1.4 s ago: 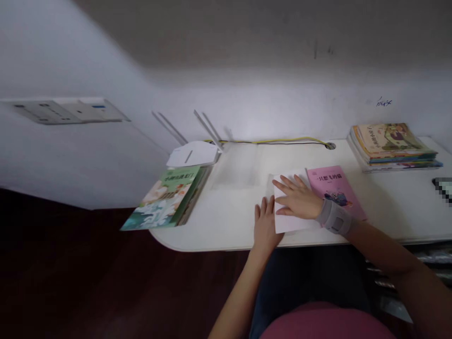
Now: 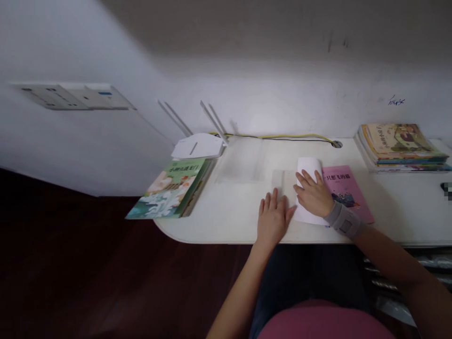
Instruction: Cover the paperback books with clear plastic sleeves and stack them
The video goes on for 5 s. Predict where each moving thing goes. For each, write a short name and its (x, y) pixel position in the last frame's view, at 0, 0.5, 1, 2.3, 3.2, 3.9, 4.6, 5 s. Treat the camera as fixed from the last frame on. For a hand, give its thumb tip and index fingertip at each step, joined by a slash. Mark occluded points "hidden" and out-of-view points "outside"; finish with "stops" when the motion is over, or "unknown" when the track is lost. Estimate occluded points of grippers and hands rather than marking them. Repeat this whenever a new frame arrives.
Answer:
pink paperback book: (332, 194) (334, 194) (326, 196) (331, 202) (327, 201) (325, 201) (322, 202) (320, 202)
left hand: (292, 210)/(284, 198) (292, 210)/(284, 205) (296, 212)/(283, 196) (296, 211)/(281, 199) (268, 211)/(268, 193) (269, 210)/(269, 194) (270, 212)/(268, 195) (272, 210)/(265, 193)
right hand: (298, 194)/(295, 187) (303, 193)/(299, 186) (301, 176)/(301, 158) (307, 181)/(308, 175) (305, 207)/(307, 184) (312, 190)/(316, 173) (295, 204)/(304, 182) (295, 205)/(302, 187)

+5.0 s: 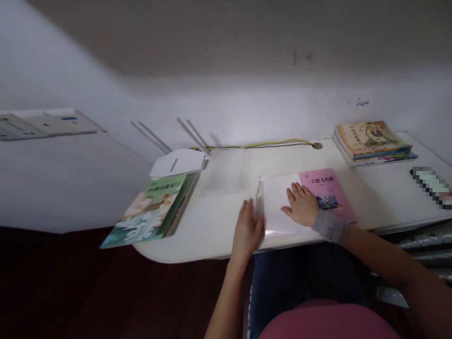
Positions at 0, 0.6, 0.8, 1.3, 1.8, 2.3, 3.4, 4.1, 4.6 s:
pink paperback book: (306, 202) (300, 202) (302, 193) (310, 193) (305, 194) (306, 193) (300, 194) stops
clear plastic book sleeve: (291, 204) (288, 209) (301, 193) (310, 192) (305, 192) (306, 192) (300, 194) stops
left hand: (260, 217)/(251, 201) (256, 221)/(250, 216) (275, 230)/(269, 215) (298, 198)/(283, 180) (283, 171)/(279, 176) (303, 181)/(293, 171) (287, 186)/(273, 176) (282, 175)/(281, 171) (278, 171)/(277, 176)
right hand: (282, 208)/(287, 190) (292, 243)/(285, 223) (330, 213)/(323, 215) unknown

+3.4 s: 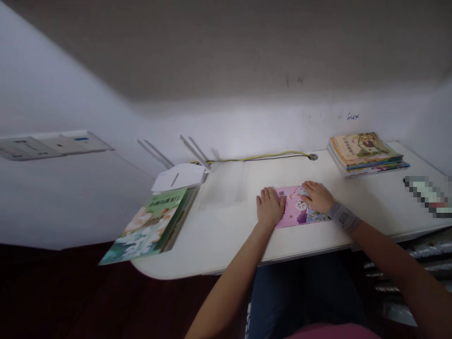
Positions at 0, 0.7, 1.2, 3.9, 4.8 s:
pink paperback book: (297, 205) (299, 203) (297, 203) (362, 145) (362, 145)
clear plastic book sleeve: (297, 205) (299, 203) (297, 203) (362, 145) (362, 145)
clear plastic book sleeve: (222, 186) (222, 186) (222, 186) (222, 186) (235, 185)
left hand: (284, 197)/(270, 188) (278, 187)/(277, 182) (274, 183)/(273, 188) (356, 159)/(358, 159) (236, 190)/(231, 201)
right hand: (301, 196)/(301, 185) (304, 190)/(303, 182) (316, 178)/(318, 183) (325, 197)/(322, 195) (328, 198)/(323, 193)

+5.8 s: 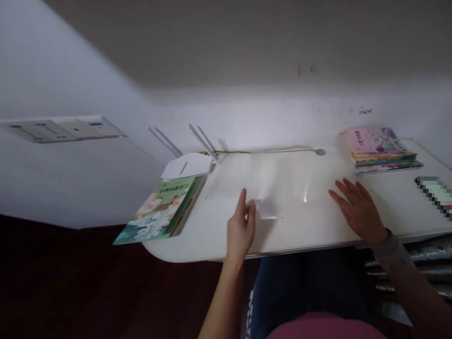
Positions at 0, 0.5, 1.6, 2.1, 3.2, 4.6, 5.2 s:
clear plastic book sleeve: (286, 184) (298, 203) (288, 201) stops
green paperback book: (157, 210) (157, 210) (161, 214) (225, 176) (273, 203) (272, 203) (266, 190)
left hand: (254, 209)/(244, 191) (285, 223)/(282, 207) (184, 218)/(166, 213) (215, 221)/(208, 200) (293, 210)/(294, 198) (290, 211)/(289, 208) (262, 205)/(265, 197)
right hand: (343, 204)/(329, 193) (331, 221)/(323, 210) (331, 222)/(324, 211) (317, 219)/(312, 205) stops

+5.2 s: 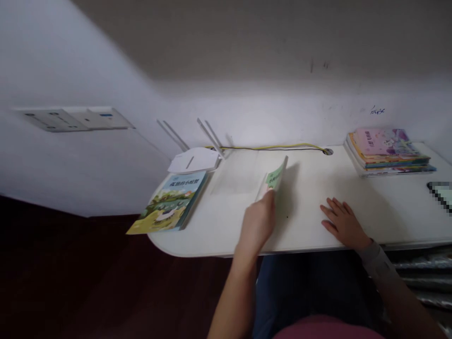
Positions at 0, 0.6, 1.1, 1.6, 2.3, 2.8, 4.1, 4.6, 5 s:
green paperback book: (272, 188) (248, 200) (247, 202) (250, 200) (248, 199) (252, 178) (277, 193) (275, 203) (273, 204)
left hand: (269, 203)/(272, 195) (222, 206)/(225, 201) (236, 215)/(224, 210) (232, 217)/(227, 210) (262, 215)/(264, 200) (249, 216)/(248, 202) (292, 226)/(299, 207) (294, 218)/(303, 205) (294, 218)/(302, 206)
right hand: (325, 222)/(321, 208) (325, 222)/(321, 208) (283, 240)/(278, 217) (280, 240)/(276, 217) (292, 236)/(288, 218) (275, 244)/(272, 223) (314, 203)/(307, 195) (315, 225)/(314, 206) (315, 224)/(317, 204)

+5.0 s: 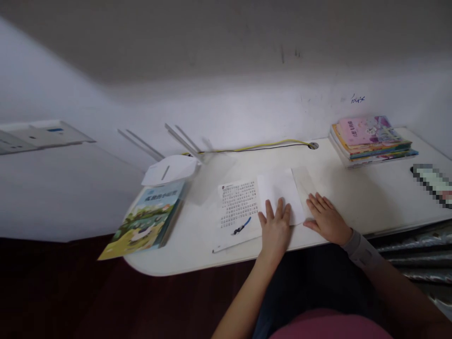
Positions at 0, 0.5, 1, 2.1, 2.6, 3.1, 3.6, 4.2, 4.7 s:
clear plastic book sleeve: (291, 195) (291, 195) (292, 197) (295, 196) (295, 201) (294, 201) (284, 204) (283, 207) (284, 207)
green paperback book: (259, 207) (259, 211) (258, 213) (262, 211) (264, 214) (276, 209) (278, 209) stops
left hand: (282, 219)/(290, 205) (285, 220)/(291, 206) (283, 222)/(291, 208) (291, 220)/(297, 205) (292, 226)/(300, 209) (307, 223)/(309, 205) (243, 224)/(235, 210) (248, 226)/(234, 210) (265, 242)/(252, 219)
right hand: (304, 223)/(305, 201) (305, 224)/(306, 200) (305, 226)/(301, 207) (315, 212)/(306, 200) (310, 213)/(310, 196) (313, 212)/(310, 196) (295, 228)/(288, 211) (292, 236)/(291, 212) (291, 234)/(291, 211)

